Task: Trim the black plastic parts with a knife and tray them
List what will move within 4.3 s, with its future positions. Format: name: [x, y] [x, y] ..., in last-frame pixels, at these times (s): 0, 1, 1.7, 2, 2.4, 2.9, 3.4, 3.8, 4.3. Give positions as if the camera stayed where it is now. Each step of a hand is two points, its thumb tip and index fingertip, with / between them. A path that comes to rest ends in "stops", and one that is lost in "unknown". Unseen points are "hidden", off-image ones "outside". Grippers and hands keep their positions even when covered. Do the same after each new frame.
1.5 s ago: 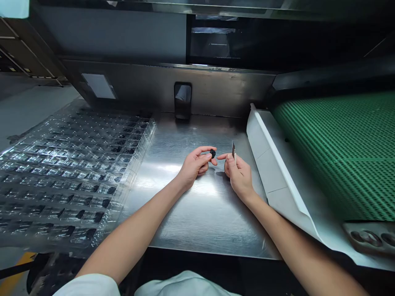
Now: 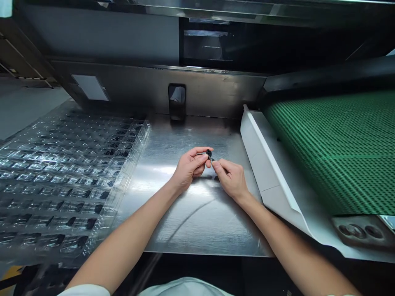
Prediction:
small trimming knife: [214, 162] [228, 164] [214, 174] [210, 172] [231, 165] [232, 163] [233, 164] [220, 161] [212, 161]
small black plastic part: [209, 154] [209, 158] [199, 156] [205, 157] [205, 162] [204, 170] hidden hidden hidden
small black plastic part: hidden hidden [195, 167] [199, 168] [215, 160] [214, 160] [214, 160] [209, 155] [207, 155]
left hand: [212, 154]/[212, 149] [220, 162]/[217, 160] [201, 152]/[195, 153] [206, 154]/[201, 155] [202, 155]/[202, 153] [214, 157]/[220, 155] [217, 159]/[220, 156] [212, 154]/[214, 153] [210, 153]/[211, 153]
right hand: [214, 160]/[223, 175] [216, 159]/[216, 170] [201, 171]/[200, 165] [200, 171]/[199, 166] [216, 161]/[213, 162] [217, 158]/[215, 167] [217, 158]/[215, 166] [217, 160]/[215, 168] [213, 160]/[222, 174]

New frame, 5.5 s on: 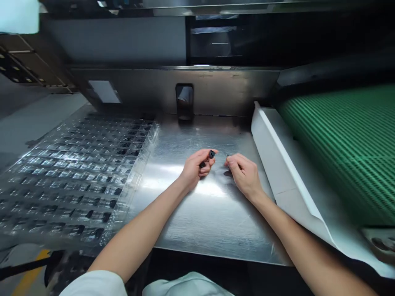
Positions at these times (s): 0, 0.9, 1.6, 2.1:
small trimming knife: [228, 157] [230, 153] [225, 160] [223, 165]
left hand: [214, 151]/[217, 153] [204, 144]/[204, 159] [126, 145]/[121, 154] [134, 132]/[137, 140]
right hand: [229, 157]/[229, 170] [228, 158]/[225, 162] [226, 163]/[221, 168] [224, 163]/[219, 169]

